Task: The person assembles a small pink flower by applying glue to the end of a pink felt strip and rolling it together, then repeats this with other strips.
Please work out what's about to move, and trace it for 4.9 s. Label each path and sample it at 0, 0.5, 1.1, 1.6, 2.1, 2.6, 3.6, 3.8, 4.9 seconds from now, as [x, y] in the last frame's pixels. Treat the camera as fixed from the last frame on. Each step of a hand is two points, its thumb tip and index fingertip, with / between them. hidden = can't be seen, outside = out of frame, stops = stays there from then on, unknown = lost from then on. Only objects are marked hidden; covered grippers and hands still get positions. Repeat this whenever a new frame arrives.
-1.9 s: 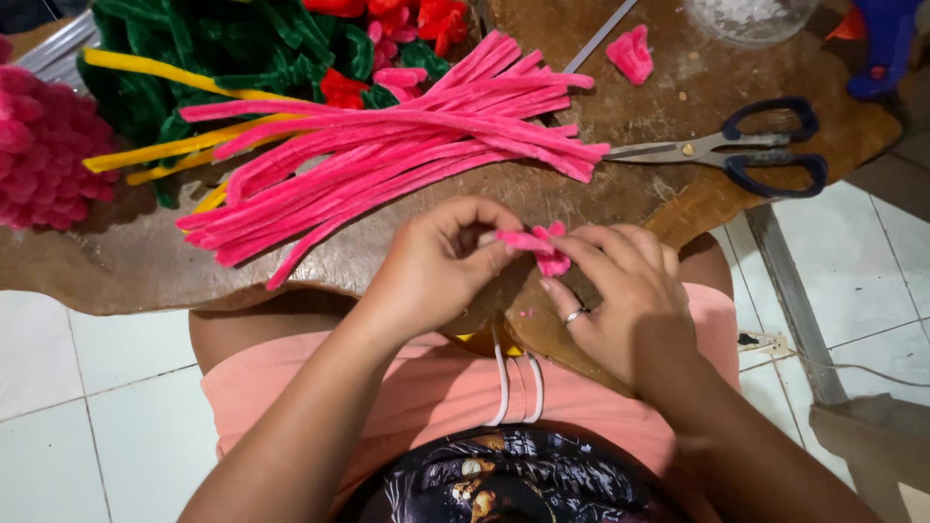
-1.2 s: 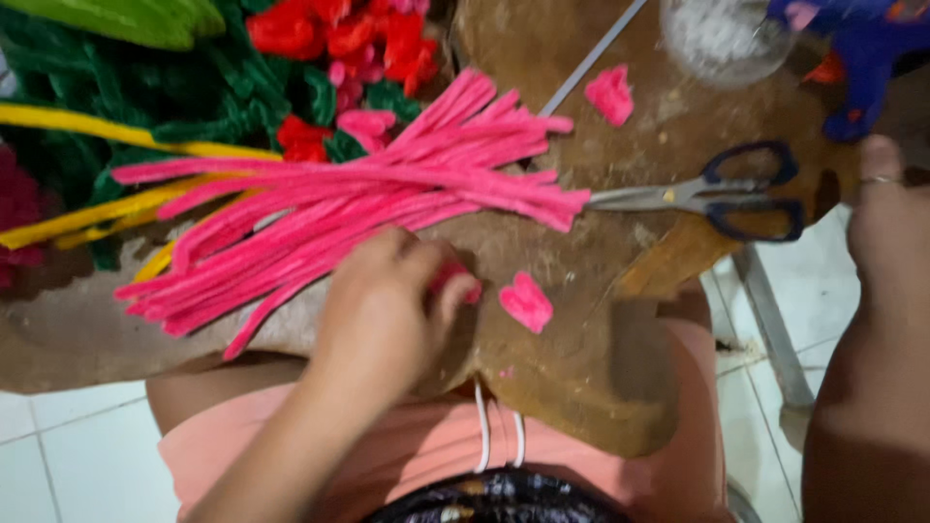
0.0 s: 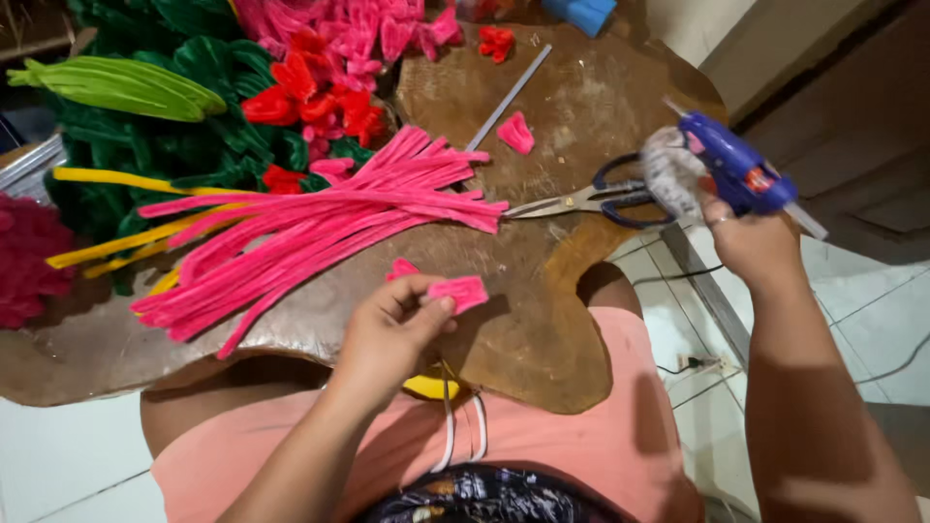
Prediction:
blue hot glue gun: [735, 166] [695, 74] [683, 62] [657, 104] [699, 132] [624, 354] [616, 382] [636, 384] [625, 355]
clear plastic dish with white bits: [674, 174] [668, 117] [640, 105] [622, 101] stops
small folded pink pipe-cleaner petal: [458, 293] [466, 306] hidden hidden [448, 391] [442, 269] [460, 274] [461, 268] [476, 280]
left hand: [450, 296]/[452, 285] [457, 314]/[461, 301] [540, 432]/[529, 437] unknown
right hand: [705, 178]/[721, 161] [684, 119]/[681, 122] [671, 104]/[678, 88] [653, 139]/[660, 119] [665, 168]/[675, 130] [604, 370]/[607, 324] [597, 388]/[604, 352] [615, 402]/[630, 353] [597, 363]/[600, 357]

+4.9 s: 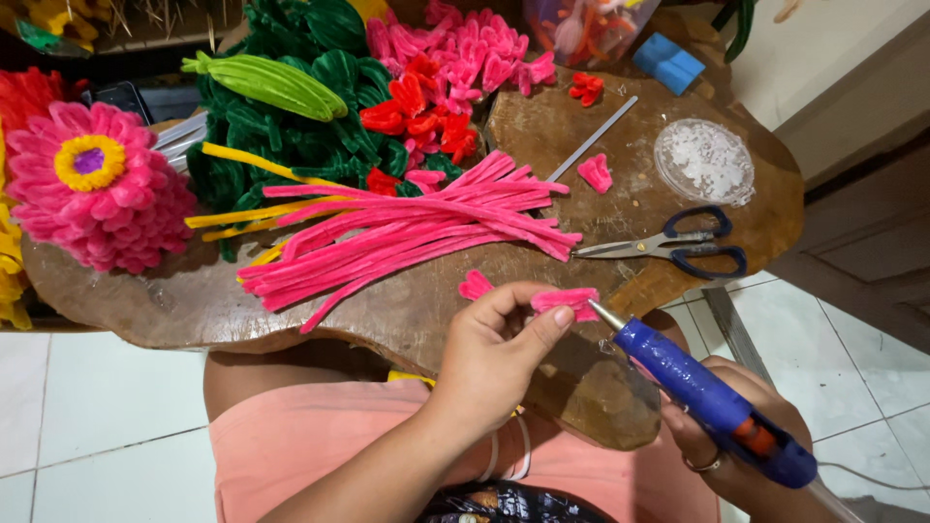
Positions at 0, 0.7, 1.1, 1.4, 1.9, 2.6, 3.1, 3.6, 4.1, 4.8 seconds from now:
blue hot glue gun: [709, 400] [715, 399] [709, 399] [707, 396] [722, 388] [767, 336] [706, 301] [653, 261] [653, 244] [768, 108]
small folded pink pipe-cleaner petal: [565, 304] [564, 299] [558, 285] [560, 285] [553, 279] [550, 281] [542, 274] [554, 257] [559, 251] [481, 271]
left hand: [567, 309]/[565, 301] [565, 308]/[559, 297] [558, 295]/[554, 285] [559, 297]/[554, 284] [554, 288]/[548, 280] [546, 289]/[542, 270] [542, 281]/[534, 259] [552, 263]/[542, 246] [558, 257]/[548, 241] [480, 277]/[474, 261]
right hand: [669, 405]/[669, 399] [669, 404]/[670, 396] [665, 405]/[672, 401] [665, 402]/[672, 401] [684, 378]/[674, 359] [734, 369]/[738, 323] [701, 366]/[691, 322] [666, 351]/[675, 329] [659, 342]/[676, 330] [794, 174]/[795, 173]

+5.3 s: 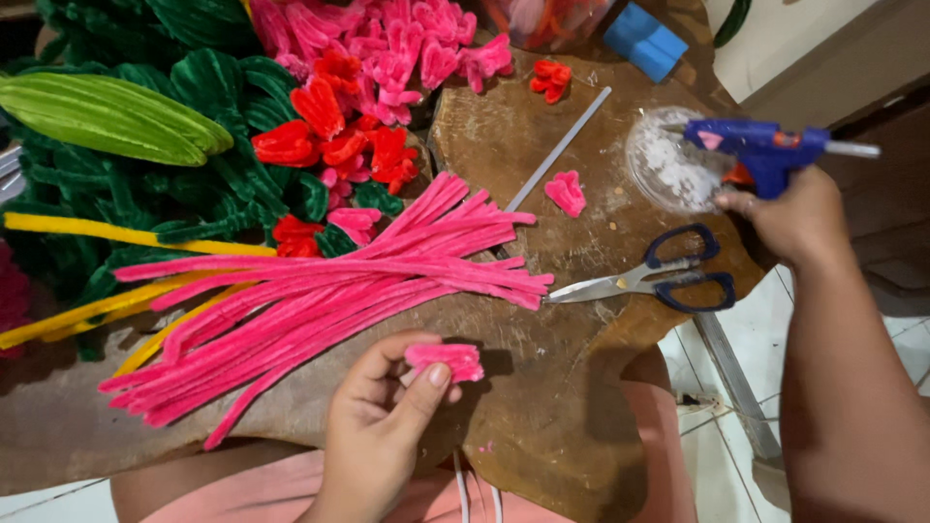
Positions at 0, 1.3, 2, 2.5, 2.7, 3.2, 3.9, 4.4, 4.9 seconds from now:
blue hot glue gun: [759, 150] [617, 191] stops
small folded pink pipe-cleaner petal: [445, 360] [361, 349] [367, 372] [365, 380] [370, 379] [371, 372] [400, 371] [398, 367] [386, 375]
small folded pink pipe-cleaner petal: [418, 372] [418, 372] [439, 370] [442, 369] [438, 372] [476, 330] [467, 372] [475, 364] [462, 380]
left hand: [443, 372]/[438, 342] [365, 357]/[350, 327] [374, 371]/[361, 329] [373, 376]/[359, 338] [378, 375]/[366, 335] [377, 368]/[365, 330] [408, 365]/[394, 348] [404, 368]/[387, 355] [433, 408]/[428, 393]
right hand: [715, 197]/[754, 165] [724, 335]/[727, 258] [475, 355]/[404, 351] [498, 354]/[413, 356] [477, 362]/[409, 352] [492, 349]/[488, 308] [490, 402]/[465, 373] [530, 368]/[461, 344] [505, 362]/[487, 346]

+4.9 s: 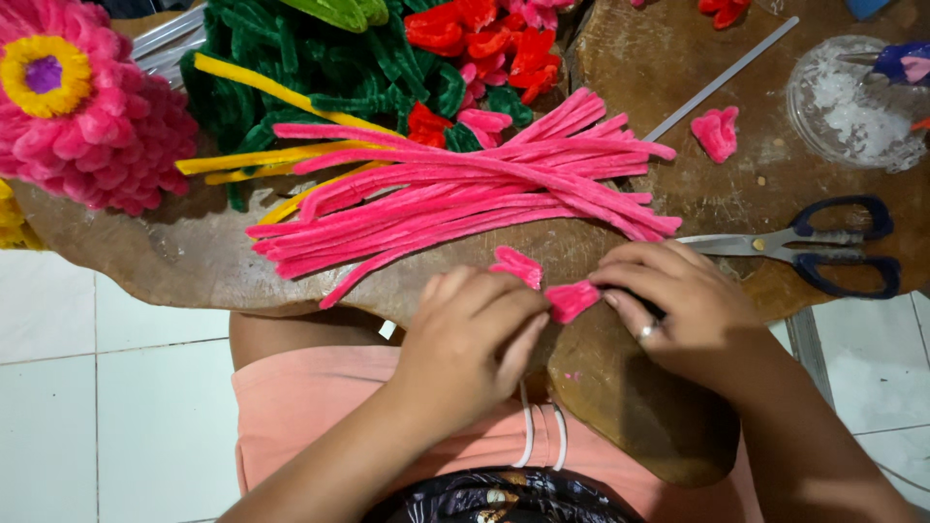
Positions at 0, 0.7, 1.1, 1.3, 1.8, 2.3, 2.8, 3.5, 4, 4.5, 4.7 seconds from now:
small folded pink pipe-cleaner petal: [571, 301] [585, 310] [565, 317] [571, 307] [483, 262] [515, 268] stops
left hand: [543, 317]/[540, 302] [535, 308]/[539, 286] [547, 315]/[551, 310] [549, 316]/[554, 299] [469, 260]/[470, 244] [508, 268]/[513, 258] [509, 266]/[516, 259] [511, 265]/[520, 257] stops
right hand: [609, 300]/[593, 280] [611, 309]/[598, 311] [595, 326]/[576, 304] [582, 319]/[578, 309] [589, 296]/[583, 267] [550, 308]/[546, 266] [551, 289]/[542, 284] [530, 290]/[531, 268] [537, 296]/[532, 273] [534, 298]/[533, 284] [536, 301]/[534, 285]

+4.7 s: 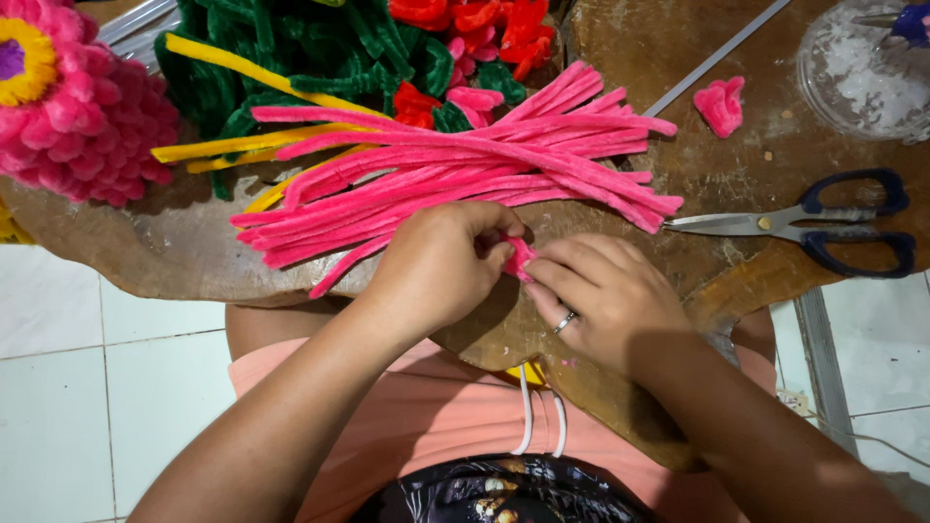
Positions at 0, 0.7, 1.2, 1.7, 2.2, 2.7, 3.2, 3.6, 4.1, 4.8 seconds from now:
left hand: [503, 253]/[514, 235] [505, 255]/[514, 238] [504, 250]/[516, 236] [507, 249]/[517, 237] [504, 250]/[516, 236] [490, 232]/[510, 224] [489, 236]/[508, 232] [513, 251]/[510, 244] [505, 230]/[511, 226] [498, 231]/[511, 218]
right hand: [532, 285]/[529, 269] [537, 310]/[525, 281] [529, 311]/[519, 272] [511, 344]/[524, 270] [510, 334]/[520, 269] [509, 342]/[519, 269] [514, 340]/[520, 272] [512, 340]/[523, 271] [512, 336]/[523, 271] [519, 353]/[524, 273]

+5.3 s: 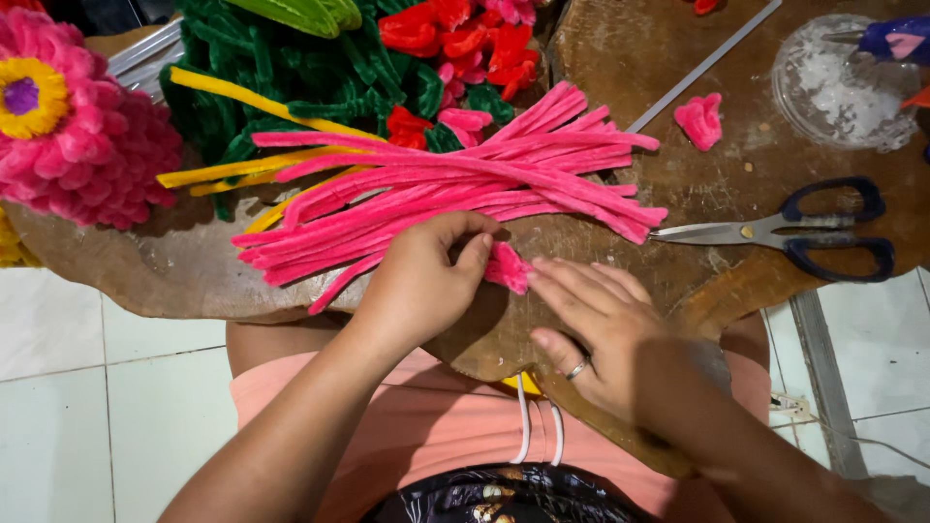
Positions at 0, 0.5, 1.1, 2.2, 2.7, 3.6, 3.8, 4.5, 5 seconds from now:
small folded pink pipe-cleaner petal: [507, 270] [505, 266] [503, 265] [521, 270] [588, 291] [640, 398] [643, 383] [668, 398] [678, 408]
small folded pink pipe-cleaner petal: [503, 263] [502, 260] [501, 260] [516, 263] [583, 286] [634, 384] [639, 369] [663, 389] [674, 401]
left hand: [486, 243]/[500, 235] [490, 245]/[504, 234] [501, 260]/[512, 236] [506, 283]/[499, 261] [572, 323]/[575, 278] [607, 408]/[625, 376] [612, 402]/[628, 368] [648, 429]/[651, 393] [661, 436]/[653, 414]
right hand: [538, 339]/[527, 279] [508, 347]/[510, 282] [521, 331]/[511, 284] [579, 267]/[565, 244] [586, 310]/[578, 308] [674, 379]/[664, 342] [675, 368]/[680, 340] [684, 414]/[712, 391] [699, 416]/[718, 406]

